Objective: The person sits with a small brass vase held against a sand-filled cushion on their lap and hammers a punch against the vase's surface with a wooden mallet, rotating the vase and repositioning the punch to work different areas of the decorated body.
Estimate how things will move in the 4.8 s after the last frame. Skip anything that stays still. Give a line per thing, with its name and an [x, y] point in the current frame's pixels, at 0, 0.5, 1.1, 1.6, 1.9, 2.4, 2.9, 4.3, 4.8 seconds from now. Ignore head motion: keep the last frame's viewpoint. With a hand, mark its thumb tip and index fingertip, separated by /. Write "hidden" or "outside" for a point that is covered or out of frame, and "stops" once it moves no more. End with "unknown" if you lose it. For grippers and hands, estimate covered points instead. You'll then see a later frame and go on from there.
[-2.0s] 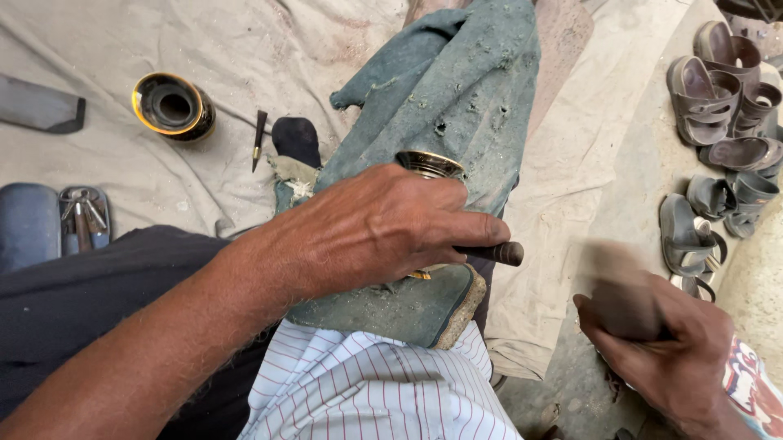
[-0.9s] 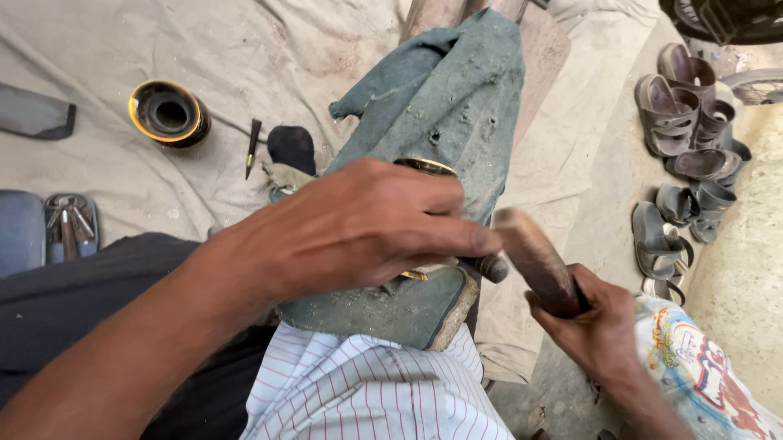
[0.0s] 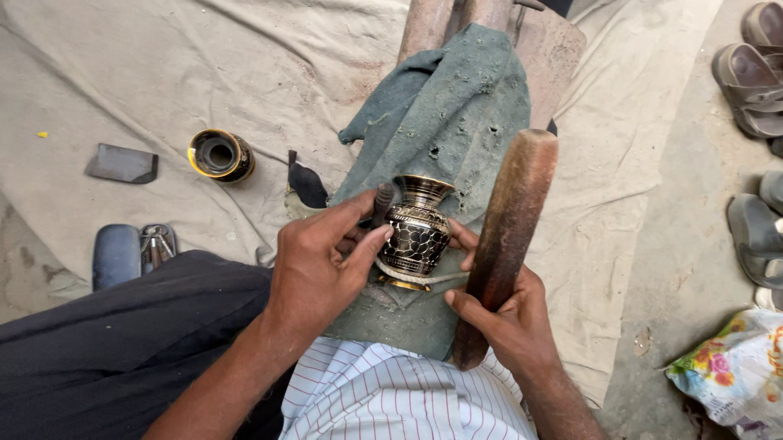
wooden mallet stick: [505, 244] [527, 247] [639, 251] [614, 215] [565, 231] [545, 250] [680, 195] [565, 265] [564, 287]
dark metal punch: [382, 205] [364, 197] [395, 297] [442, 242] [461, 246] [459, 249] [463, 243] [505, 270] [508, 271]
engraved black and brass vase: [415, 235] [414, 234] [444, 218] stops
left hand: [384, 235]/[378, 195] [380, 221]/[379, 186] [412, 318]/[410, 288] [448, 260]/[451, 223] [453, 266]/[466, 218] [456, 266]/[465, 221] [457, 262]/[461, 223] [468, 281]/[499, 257] [463, 282]/[503, 254]
right hand: [453, 297]/[464, 271] [462, 304]/[476, 276] [512, 279]/[542, 260] [570, 294]/[583, 270] [611, 269]/[617, 236] [614, 284]/[599, 240] [614, 255]/[624, 227] [566, 308]/[583, 281] [561, 318]/[576, 292]

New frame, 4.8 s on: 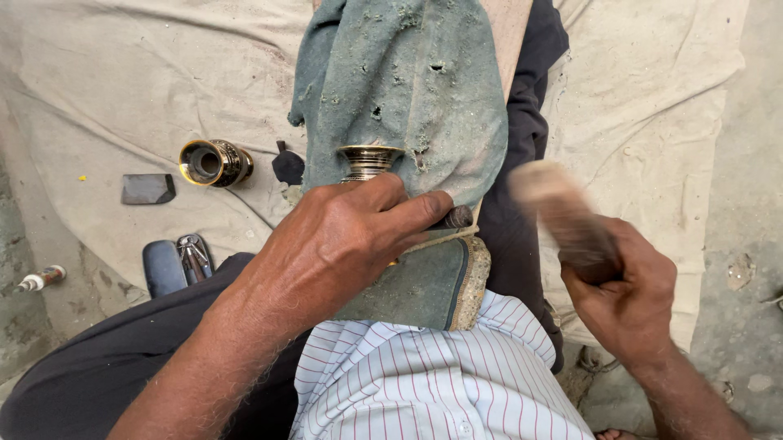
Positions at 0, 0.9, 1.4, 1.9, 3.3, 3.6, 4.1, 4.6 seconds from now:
wooden mallet stick: [568, 222] [619, 204] [555, 219] [618, 197] [596, 62] [448, 58] [441, 1] outside
dark metal punch: [453, 219] [451, 216] [447, 213] [446, 211] [346, 163] [338, 157] [337, 153] [331, 149]
left hand: [404, 241]/[440, 200] [409, 237]/[440, 199] [411, 238]/[437, 196] [407, 237]/[434, 196] [357, 199]/[330, 142] [350, 196]/[320, 137] [348, 189]/[324, 142] [344, 191]/[320, 139]
right hand: [569, 260]/[581, 225] [570, 247]/[581, 221] [578, 251]/[581, 217] [571, 236]/[582, 216] [596, 183]/[617, 136] [555, 121]/[546, 42] [531, 79]/outside [695, 104]/[642, 57]

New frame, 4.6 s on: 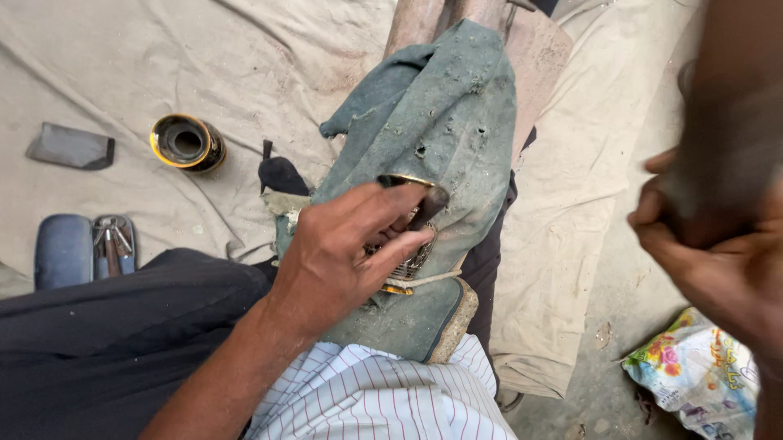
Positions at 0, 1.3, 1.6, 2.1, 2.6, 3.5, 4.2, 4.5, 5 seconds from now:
wooden mallet stick: [734, 122] [591, 185] [705, 182] [674, 137] [739, 193] [706, 227] [650, 146] [633, 169] [680, 140]
dark metal punch: [427, 208] [434, 212] [436, 213] [401, 200] [423, 208] [414, 189] [434, 193] stops
left hand: [428, 243]/[421, 197] [423, 247]/[430, 199] [426, 246]/[433, 198] [415, 233]/[401, 192] [425, 240]/[418, 193] [422, 226]/[417, 165] [427, 230]/[432, 176] stops
right hand: [654, 240]/[633, 204] [629, 240]/[632, 208] [621, 234]/[631, 196] [635, 220]/[651, 196] [660, 195]/[698, 163] [660, 213]/[703, 141] [607, 239]/[632, 209] [606, 251]/[605, 189] [618, 247]/[631, 247]

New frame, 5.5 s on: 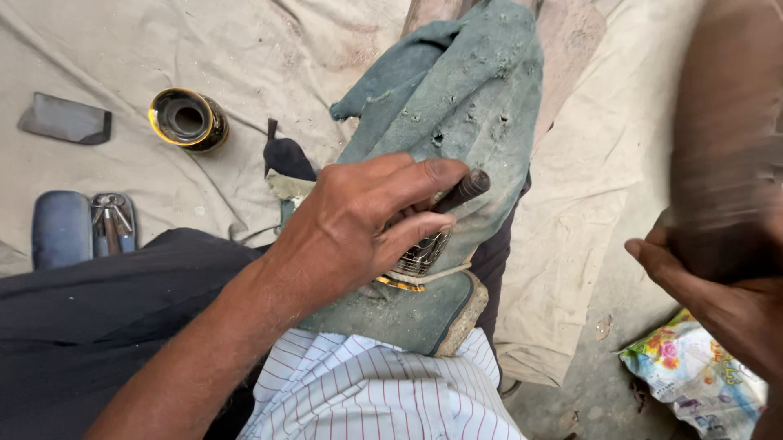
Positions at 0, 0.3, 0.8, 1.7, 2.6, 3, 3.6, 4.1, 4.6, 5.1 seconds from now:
wooden mallet stick: [732, 141] [595, 201] [622, 180] [595, 196] [603, 211] [600, 202] [640, 160] [598, 221] [597, 206] [682, 168]
dark metal punch: [458, 194] [457, 194] [452, 193] [457, 206] [495, 201] [495, 196] [496, 196] [498, 198] [494, 197] [491, 197]
left hand: [449, 228]/[457, 172] [448, 228]/[458, 177] [446, 234]/[455, 178] [448, 239]/[457, 187] [482, 233]/[498, 186] [477, 230]/[496, 184] [481, 228]/[503, 181] [480, 230]/[505, 180] [481, 231]/[502, 184] [478, 233]/[496, 184]
right hand: [622, 246]/[637, 184] [620, 251]/[629, 211] [631, 245]/[644, 179] [634, 253]/[651, 199] [599, 282]/[613, 205] [594, 273]/[606, 199] [595, 256]/[625, 213] [607, 279]/[614, 219] [604, 281]/[626, 211] [617, 254]/[646, 217]

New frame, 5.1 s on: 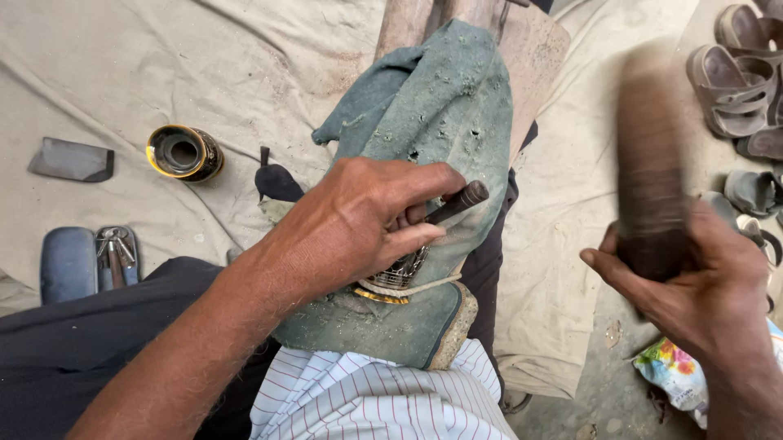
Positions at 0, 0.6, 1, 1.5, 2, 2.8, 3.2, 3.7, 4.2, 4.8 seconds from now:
wooden mallet stick: [652, 165] [585, 198] [712, 201] [702, 169] [605, 232] [723, 235] [550, 231] [600, 203] [557, 220] [588, 242]
dark metal punch: [454, 205] [449, 198] [448, 200] [454, 204] [452, 208] [448, 213] [442, 217] [458, 201] [464, 216] [473, 221]
left hand: [445, 242]/[458, 193] [440, 236]/[453, 187] [440, 235]/[456, 183] [438, 237]/[463, 180] [432, 243]/[464, 189] [429, 245]/[463, 195] [422, 247]/[455, 198] [449, 237]/[452, 199] [453, 249]/[459, 212] [459, 247]/[481, 208]
right hand: [598, 255]/[623, 217] [588, 273]/[607, 197] [597, 255]/[611, 258] [587, 272]/[613, 222] [590, 286]/[602, 231] [616, 261]/[656, 221] [571, 290]/[582, 231] [561, 280]/[585, 245] [575, 278]/[590, 225] [577, 291]/[597, 236]

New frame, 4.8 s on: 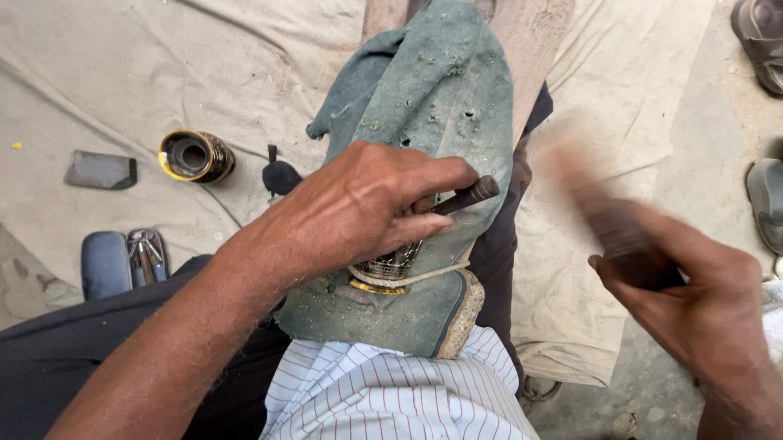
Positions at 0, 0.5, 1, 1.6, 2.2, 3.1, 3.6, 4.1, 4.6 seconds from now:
wooden mallet stick: [606, 218] [599, 209] [686, 194] [666, 216] [659, 360] [708, 57] [714, 15] [704, 36] [729, 64]
dark metal punch: [462, 199] [465, 200] [466, 199] [475, 200] [391, 151] [388, 169] stops
left hand: [450, 229]/[470, 185] [447, 234]/[477, 188] [441, 234]/[479, 185] [451, 233]/[493, 187] [396, 196]/[410, 141] [393, 210]/[384, 145] [395, 210]/[386, 153] [396, 213]/[393, 154] [394, 211]/[390, 148]
right hand: [594, 272]/[615, 209] [592, 278]/[623, 213] [590, 254]/[634, 193] [596, 256]/[632, 233] [556, 323]/[629, 301] [604, 167]/[625, 130] [654, 166]/[632, 113] [628, 159]/[650, 125] [625, 171]/[654, 131]

